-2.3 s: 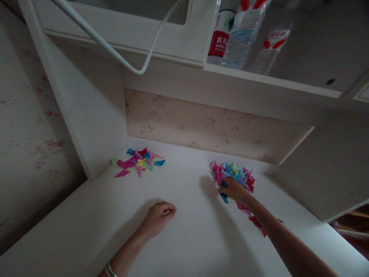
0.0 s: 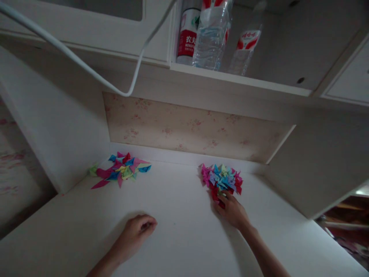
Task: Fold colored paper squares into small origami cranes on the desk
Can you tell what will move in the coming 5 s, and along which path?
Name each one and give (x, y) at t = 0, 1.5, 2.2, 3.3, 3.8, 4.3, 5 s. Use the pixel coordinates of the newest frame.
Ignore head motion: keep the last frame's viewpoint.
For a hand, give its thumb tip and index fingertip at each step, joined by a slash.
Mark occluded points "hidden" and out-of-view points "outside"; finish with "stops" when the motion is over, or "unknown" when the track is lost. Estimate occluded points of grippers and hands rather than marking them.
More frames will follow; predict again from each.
bunch of mostly red paper cranes: (220, 199) (209, 202) hidden (133, 164) hidden hidden hidden
bunch of mostly blue paper cranes: (225, 182) (225, 182) (225, 182) (225, 182) (217, 180) (211, 179) (182, 179)
right hand: (218, 203)/(216, 196) (207, 198)/(207, 200) unknown

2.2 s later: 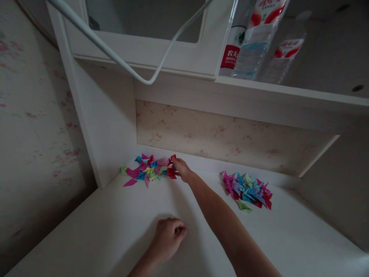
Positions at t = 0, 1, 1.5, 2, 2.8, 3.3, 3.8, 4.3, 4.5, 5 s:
bunch of mostly blue paper cranes: (251, 193) (251, 193) (242, 191) (235, 188) (205, 185) (156, 170) stops
lavender paper crane: hidden hidden hidden hidden hidden hidden (187, 179) (187, 179) (187, 179) (196, 178)
left hand: (185, 230)/(188, 232) (188, 229)/(189, 233) (187, 229)/(190, 232) (186, 227)/(189, 231) (186, 230)/(188, 231) (185, 229)/(189, 232) (185, 230)/(190, 233) (195, 217)/(197, 218) (199, 192)/(198, 183) (204, 179)/(198, 178)

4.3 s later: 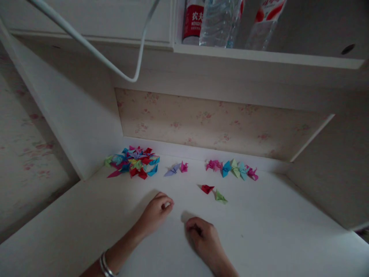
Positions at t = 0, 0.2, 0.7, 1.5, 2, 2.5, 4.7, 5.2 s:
lavender paper crane: (172, 169) (172, 169) (183, 168) (157, 157) hidden hidden hidden hidden
magenta paper crane: (184, 167) (184, 167) (188, 166) (166, 159) stops
bunch of green, pale blue and pink paper cranes: (243, 171) (243, 171) (243, 171) (243, 171) (243, 171) (243, 171) (234, 171) (235, 172)
left hand: (171, 204)/(174, 205) (180, 180)/(181, 172) (188, 168)/(183, 168) (160, 162)/(159, 154) (222, 207)/(221, 191) (214, 199)/(213, 196) (177, 213)/(182, 204) (182, 216)/(183, 204)
right hand: (193, 232)/(186, 233) (196, 233)/(187, 234) (196, 232)/(187, 231) (196, 231)/(186, 229) (197, 235)/(185, 231) (195, 234)/(184, 234) (233, 171)/(229, 168) (237, 170)/(234, 172)

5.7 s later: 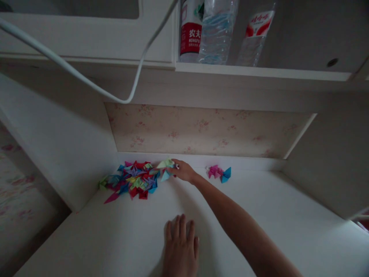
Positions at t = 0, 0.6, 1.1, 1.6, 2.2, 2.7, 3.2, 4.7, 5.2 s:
bunch of green, pale blue and pink paper cranes: (167, 168) (153, 165) (153, 165) hidden hidden hidden hidden hidden hidden
bunch of pink and blue paper cranes: (219, 173) (219, 171) (210, 172) (156, 164) (149, 175) hidden hidden hidden hidden
left hand: (197, 236)/(194, 222) (198, 236)/(194, 221) (198, 237)/(194, 222) (197, 237)/(193, 221) (197, 239)/(195, 223) (188, 244)/(194, 228) (194, 239)/(194, 246) (195, 243)/(197, 249) (196, 244)/(198, 249)
right hand: (170, 172)/(171, 165) (217, 172)/(216, 166) (213, 171)/(211, 172) (161, 162)/(159, 152) (193, 214)/(190, 215) (203, 242)/(199, 243) (205, 243)/(200, 246) (203, 250)/(197, 256) (203, 251)/(197, 255)

